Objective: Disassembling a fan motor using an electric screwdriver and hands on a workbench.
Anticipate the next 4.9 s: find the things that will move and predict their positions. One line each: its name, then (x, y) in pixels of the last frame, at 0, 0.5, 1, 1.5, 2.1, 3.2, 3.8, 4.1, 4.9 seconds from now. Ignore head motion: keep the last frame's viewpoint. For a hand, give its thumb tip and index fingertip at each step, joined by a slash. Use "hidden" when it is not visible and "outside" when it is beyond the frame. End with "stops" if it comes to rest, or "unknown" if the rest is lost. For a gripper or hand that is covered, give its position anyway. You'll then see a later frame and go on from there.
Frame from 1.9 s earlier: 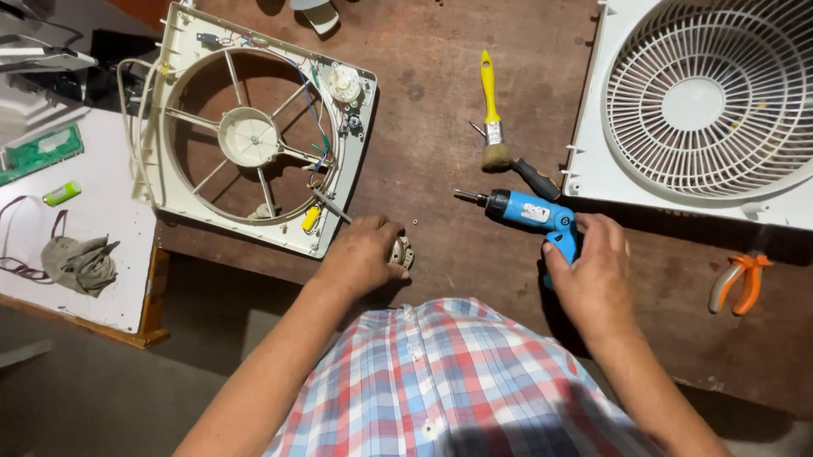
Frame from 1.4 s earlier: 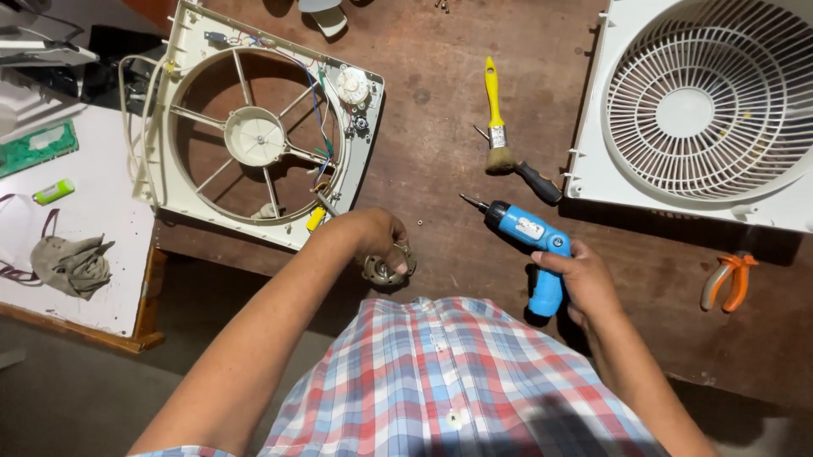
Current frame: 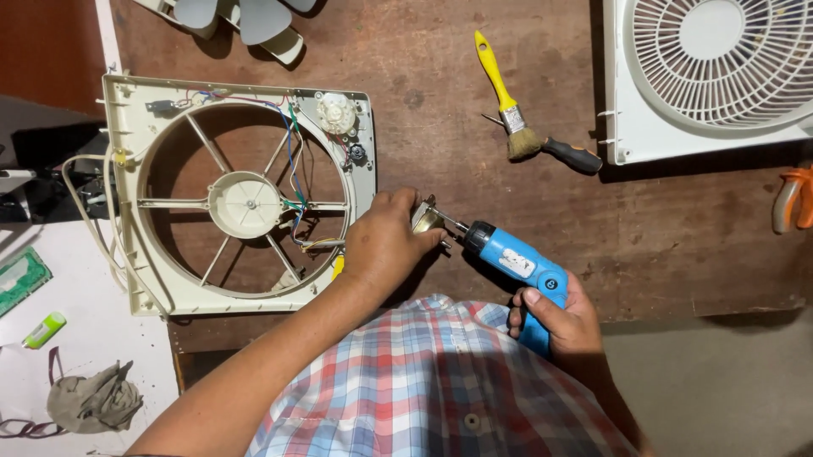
blue electric screwdriver: (523, 267) (521, 265) (521, 266) (523, 266) (525, 268) (571, 225) (566, 203) stops
left hand: (441, 235)/(413, 207) (442, 234)/(411, 210) (439, 235)/(413, 204) (439, 235)/(414, 203) (442, 238)/(418, 208) (442, 241)/(416, 213) (456, 238)/(415, 214) stops
right hand: (526, 292)/(534, 272) (523, 291)/(534, 269) (523, 291)/(535, 272) (520, 291)/(538, 271) (522, 291)/(540, 268) (568, 243)/(581, 235) (439, 218)/(442, 210) (447, 219)/(455, 219) (449, 223)/(459, 219)

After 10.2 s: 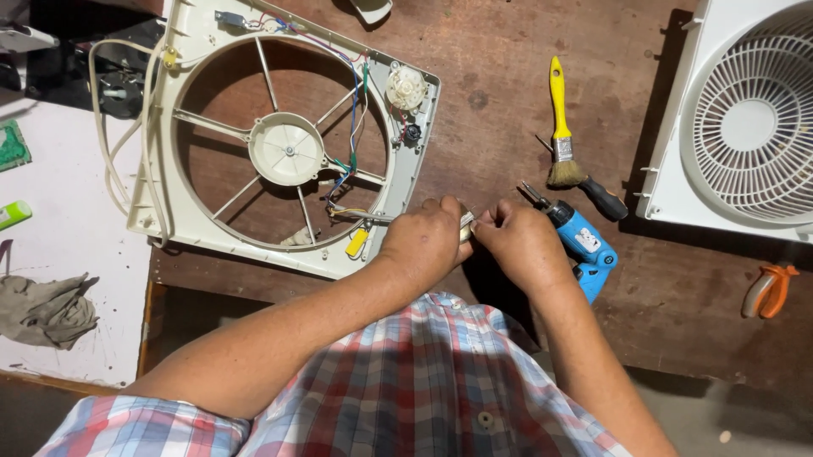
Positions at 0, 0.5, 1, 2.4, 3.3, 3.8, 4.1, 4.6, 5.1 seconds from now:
round metal fan motor: (465, 226) (465, 225) (467, 225) (468, 227) (467, 226) (447, 221) (448, 226) stops
small metal screw: hidden hidden hidden hidden (481, 229) (489, 236) (494, 241) hidden hidden
left hand: (473, 245)/(446, 217) (473, 241)/(447, 218) (472, 244)/(447, 216) (471, 250)/(449, 218) (477, 238)/(449, 216) (467, 238)/(424, 225) stops
right hand: (473, 226)/(487, 233) (477, 223)/(488, 231) (479, 222)/(490, 234) (478, 224)/(491, 232) (478, 233)/(485, 235) (502, 244)/(508, 230) (501, 244)/(502, 240) (495, 144)/(492, 145) (521, 116)/(514, 100)

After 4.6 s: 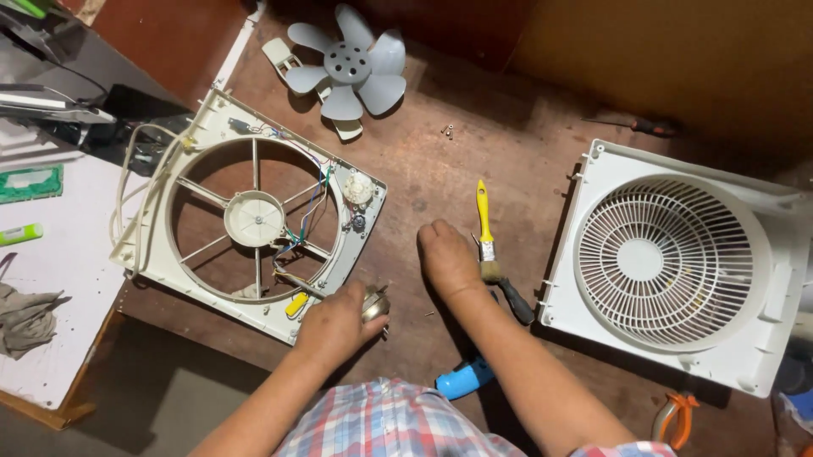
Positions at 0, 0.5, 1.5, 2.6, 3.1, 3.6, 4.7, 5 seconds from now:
blue electric screwdriver: (470, 373) (470, 373) (470, 373) (457, 391) (414, 398) (398, 379) (397, 370) (395, 371)
round metal fan motor: (373, 303) (376, 309) (376, 320) (397, 324) (405, 326) stops
left hand: (390, 323)/(358, 305) (389, 325)/(358, 306) (378, 312)/(369, 293) (398, 350)/(400, 303) (406, 349)/(403, 306) stops
right hand: (431, 243)/(428, 243) (447, 224)/(444, 211) (448, 243)/(454, 232) (459, 422)/(473, 405) (410, 424)/(442, 421) (389, 396)/(430, 401) (386, 392)/(429, 380) (384, 392)/(425, 383)

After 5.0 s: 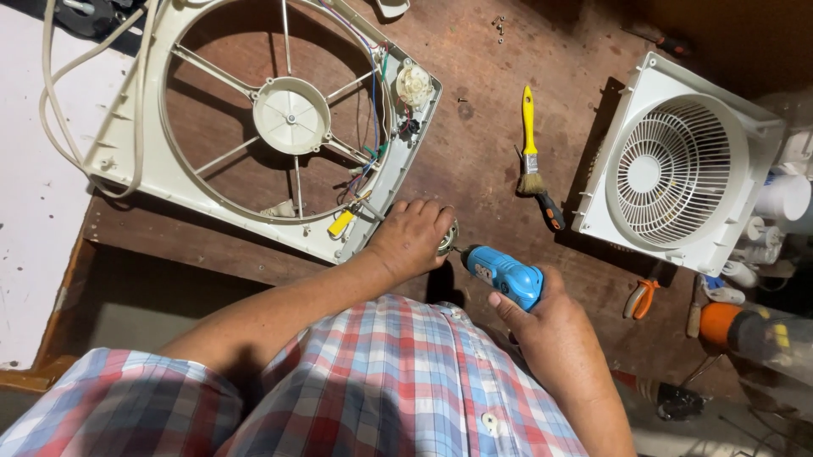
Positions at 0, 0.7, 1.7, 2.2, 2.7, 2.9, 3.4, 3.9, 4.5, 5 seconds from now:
blue electric screwdriver: (503, 275) (514, 278) (552, 272) (534, 267) (547, 270) stops
round metal fan motor: (447, 237) (444, 233) (445, 233) (435, 233) (429, 225) stops
left hand: (444, 260)/(449, 212) (442, 258)/(446, 210) (444, 264)/(448, 196) (439, 252)/(444, 215) (444, 235)/(433, 200) (438, 227)/(431, 202) (440, 222)/(435, 205) (441, 223)/(436, 205) (442, 223)/(437, 203) (441, 221)/(439, 198)
right hand: (496, 295)/(522, 284) (511, 300)/(532, 279) (555, 292)/(553, 265) (547, 277)/(553, 267) (459, 222)/(453, 212) (444, 215)/(441, 209) (448, 223)/(443, 212) (448, 221)/(442, 211) (441, 213)/(438, 206) (450, 236)/(444, 213)

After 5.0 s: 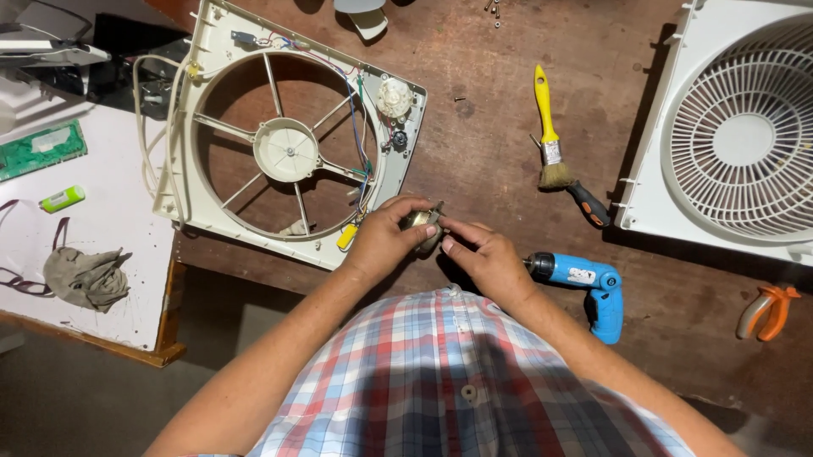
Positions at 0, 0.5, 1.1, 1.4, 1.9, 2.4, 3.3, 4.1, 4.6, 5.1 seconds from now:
small metal screw: hidden hidden hidden hidden hidden (446, 248) (470, 262) (482, 251) (480, 239) hidden
left hand: (437, 229)/(435, 205) (428, 223)/(431, 220) (433, 218)/(429, 211) (425, 203)/(412, 208) (432, 219)/(429, 217) (442, 247)/(444, 253) (472, 263)/(463, 263) (480, 255)/(467, 251) (481, 244)/(467, 242) (468, 214)/(465, 200)
right hand: (444, 244)/(440, 220) (433, 260)/(436, 225) (427, 256)/(443, 232) (451, 243)/(458, 222) (472, 255)/(471, 248) (452, 254)/(447, 245) (479, 266)/(475, 256) (485, 241)/(479, 252) (483, 233)/(477, 248) (477, 191)/(476, 207)

